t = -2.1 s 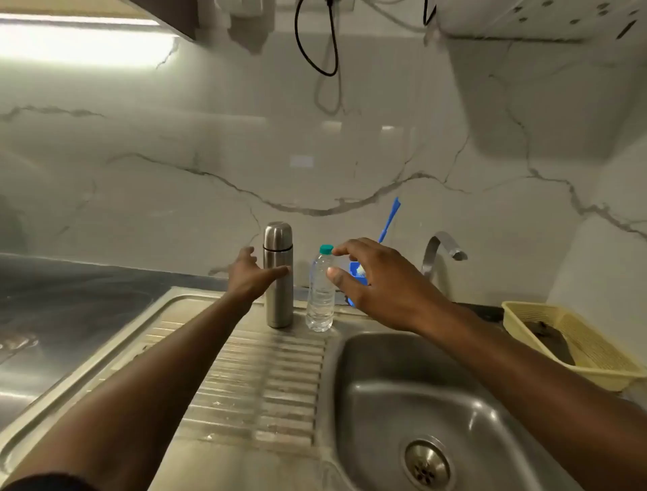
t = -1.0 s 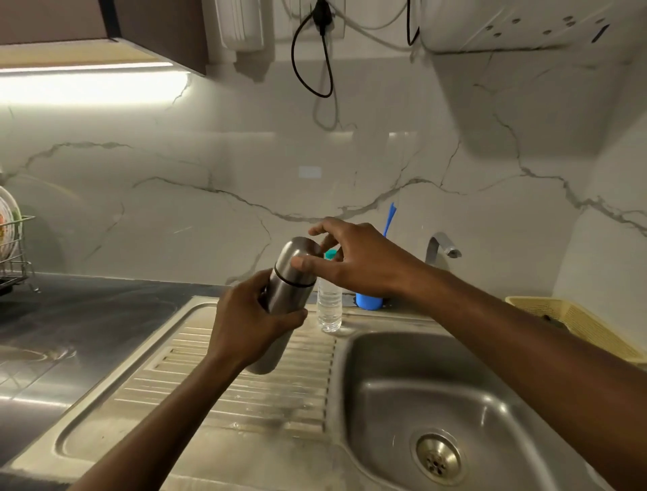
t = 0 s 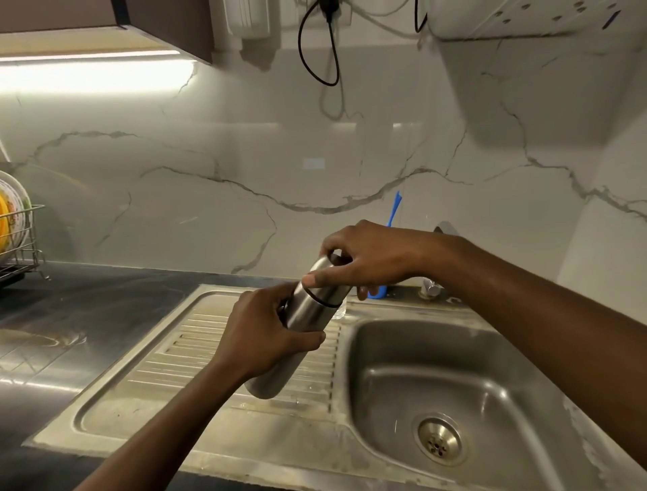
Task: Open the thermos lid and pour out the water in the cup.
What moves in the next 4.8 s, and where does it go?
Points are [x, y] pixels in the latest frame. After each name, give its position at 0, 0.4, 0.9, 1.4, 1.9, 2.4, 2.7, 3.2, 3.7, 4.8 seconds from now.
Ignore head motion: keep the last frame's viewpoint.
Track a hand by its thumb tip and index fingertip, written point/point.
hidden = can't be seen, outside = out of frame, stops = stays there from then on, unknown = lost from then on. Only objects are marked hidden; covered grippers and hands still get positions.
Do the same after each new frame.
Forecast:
stainless steel thermos body: [289, 344] [291, 348] [288, 350] [249, 349] [241, 349] [249, 350] [268, 350] [281, 355] [284, 353] [259, 345]
steel thermos cup lid: [328, 279] [332, 282] [326, 285] [323, 271] [310, 328] [318, 330] stops
black thermos stopper: hidden hidden hidden [278, 278] [270, 279] [281, 282] [303, 285] [304, 279] [306, 276] [314, 250]
left hand: [325, 335]/[315, 302] [327, 341]/[315, 301] [320, 343]/[307, 309] [278, 343]/[265, 308] [270, 342]/[259, 306] [280, 344]/[267, 305] [299, 342]/[285, 307] [309, 346]/[296, 308] [313, 344]/[298, 303] [283, 344]/[270, 313]
right hand: [308, 279]/[320, 264] [355, 299]/[315, 277] [320, 293]/[311, 274] [327, 288]/[314, 259] [312, 341]/[307, 315] [309, 300]/[314, 293] [279, 261]/[302, 276] [304, 298]/[284, 279] [301, 295]/[294, 276] [328, 265]/[299, 238]

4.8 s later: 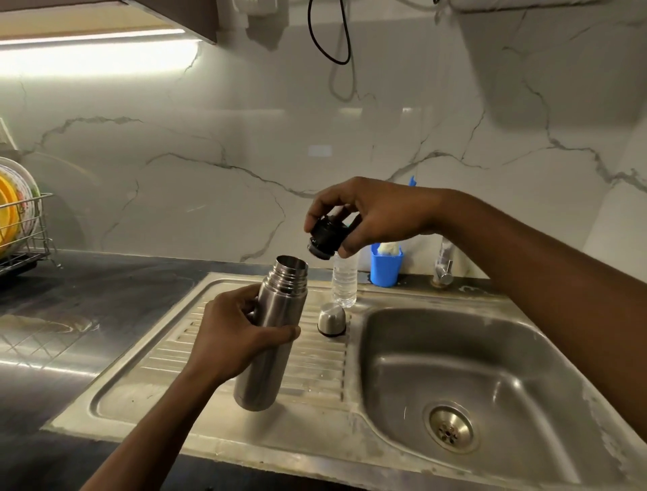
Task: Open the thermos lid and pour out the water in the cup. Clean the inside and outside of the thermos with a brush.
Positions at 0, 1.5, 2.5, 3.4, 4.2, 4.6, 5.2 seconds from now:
stainless steel thermos body: [272, 334] [326, 317] [343, 303] [347, 278] [362, 270] [407, 253] [392, 307]
black thermos stopper: [328, 237] [322, 346] stops
blue and white bottle brush: [389, 247] [389, 247] [389, 247] [389, 247] [389, 247] [389, 247] [396, 235]
left hand: [296, 334]/[282, 302] [347, 334]/[340, 292] [369, 317]/[383, 278] [358, 309]/[383, 277] [373, 304]/[401, 273] [424, 278]/[427, 226] [412, 311]/[395, 281]
right hand: [342, 253]/[312, 225] [418, 321]/[412, 310] [457, 316]/[451, 309] [465, 316]/[460, 312] [467, 299]/[461, 290] [487, 239]/[481, 235] [386, 222]/[403, 224]

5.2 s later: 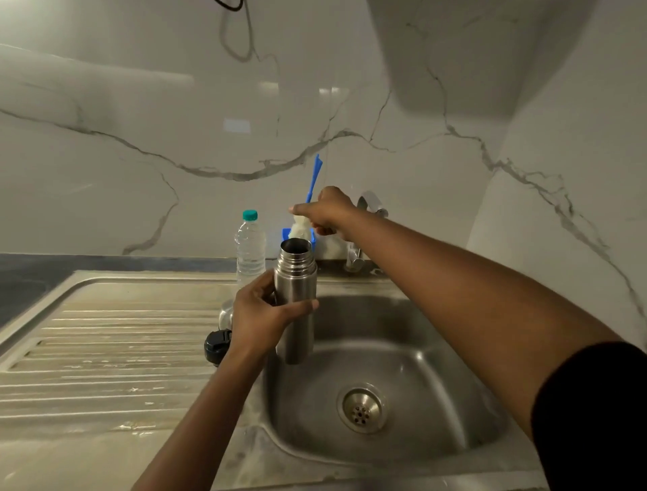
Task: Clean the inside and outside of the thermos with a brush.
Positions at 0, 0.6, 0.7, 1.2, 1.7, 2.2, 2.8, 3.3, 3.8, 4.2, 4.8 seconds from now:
stainless steel thermos body: [295, 302] [297, 316] [297, 317] [298, 325] [304, 333] [313, 330] [322, 338] [320, 334] [317, 334] stops
blue and white bottle brush: [303, 220] [306, 188] [309, 176] [346, 163] [357, 174] [338, 232] [343, 266] [337, 267] [338, 264] [336, 268] [332, 276]
left hand: [316, 304]/[297, 272] [317, 321]/[299, 290] [317, 322]/[299, 291] [322, 325]/[301, 294] [328, 332]/[309, 301] [336, 331]/[317, 295] [346, 340]/[325, 297] [343, 335]/[325, 299] [340, 335]/[320, 298] stops
right hand: [292, 205]/[310, 208] [310, 166]/[313, 173] [313, 152]/[317, 163] [366, 116]/[364, 142] [369, 132]/[369, 148] [340, 193]/[346, 207] [338, 244]/[353, 262] [331, 225]/[340, 242] [327, 216]/[341, 230] [328, 221]/[349, 233] [323, 241]/[336, 258]

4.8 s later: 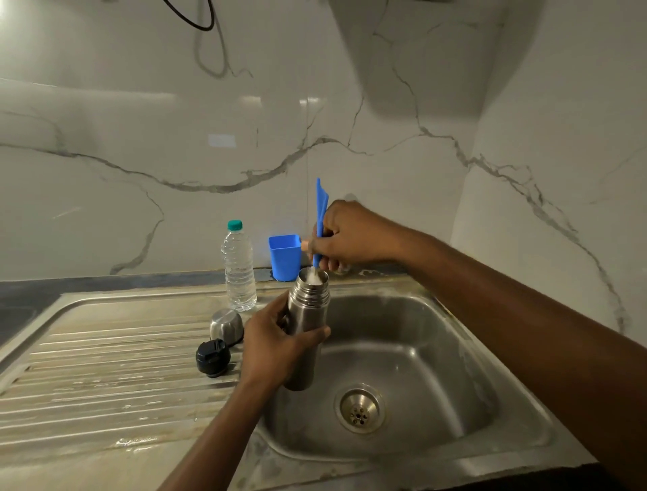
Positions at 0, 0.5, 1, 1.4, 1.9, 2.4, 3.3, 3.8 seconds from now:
right hand: [304, 244]/[318, 259] [303, 243]/[312, 261] [320, 231]/[315, 243] [324, 236]/[318, 247] [318, 226]/[317, 238] [306, 234]/[319, 248] [315, 238]/[326, 255] [308, 250]/[318, 263]

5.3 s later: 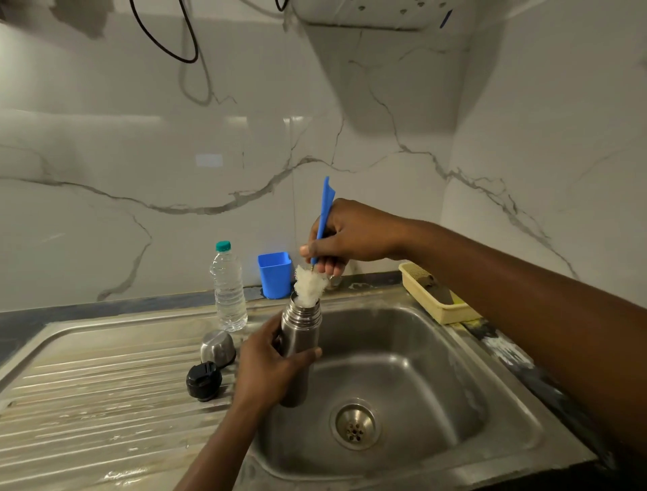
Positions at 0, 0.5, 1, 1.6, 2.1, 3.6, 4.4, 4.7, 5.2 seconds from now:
stainless steel thermos body: [298, 351] [302, 356] [306, 358] [290, 353] [287, 343] [294, 333] [277, 317] [270, 307] [254, 291]
blue and white bottle brush: [310, 281] [329, 253] [334, 245] [350, 224] [336, 284] [335, 305] [344, 304] [345, 305] [360, 301]
left hand: [320, 355]/[298, 316] [322, 359]/[304, 321] [326, 361]/[309, 325] [309, 354]/[288, 327] [280, 322]/[266, 311] [277, 316]/[271, 308] [261, 307]/[253, 298] [257, 299]/[249, 292] [244, 282]/[239, 278]
right hand: [305, 247]/[314, 259] [329, 212]/[332, 221] [337, 200]/[340, 209] [373, 180]/[368, 192] [382, 287]/[372, 282] [378, 317]/[366, 312] [386, 314]/[374, 312] [387, 316]/[376, 312] [403, 309]/[393, 305]

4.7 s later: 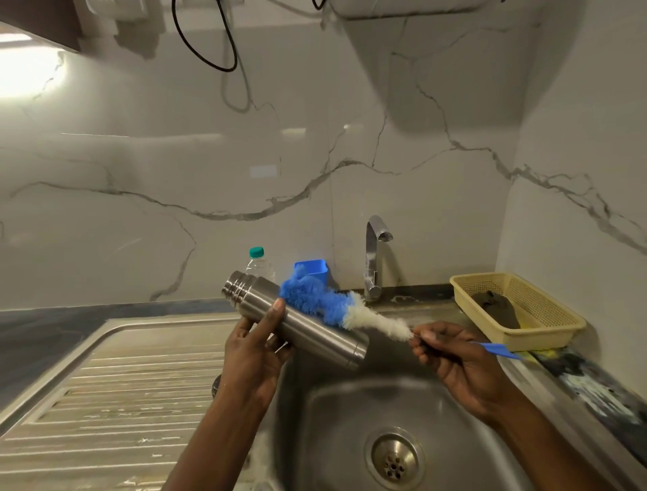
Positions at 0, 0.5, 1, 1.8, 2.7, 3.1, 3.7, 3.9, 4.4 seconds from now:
stainless steel thermos body: [296, 319] [279, 301] [262, 302] [272, 305] [309, 329] [323, 344] [323, 350] [330, 355] [320, 344]
blue and white bottle brush: [379, 322] [398, 319] [401, 322] [399, 321] [392, 319] [381, 309] [383, 308] [371, 308] [386, 313]
left hand: [281, 310]/[276, 302] [269, 291]/[265, 286] [250, 292]/[248, 286] [257, 295]/[256, 289] [286, 307]/[286, 300] [300, 315]/[298, 303] [302, 320]/[300, 307] [307, 320]/[308, 309] [297, 316]/[296, 303]
right hand: [429, 338]/[417, 333] [450, 332]/[437, 326] [450, 336]/[440, 330] [451, 335]/[443, 333] [442, 334]/[430, 329] [430, 332]/[417, 325] [436, 327]/[421, 320] [421, 331]/[408, 323] [433, 330]/[420, 322]

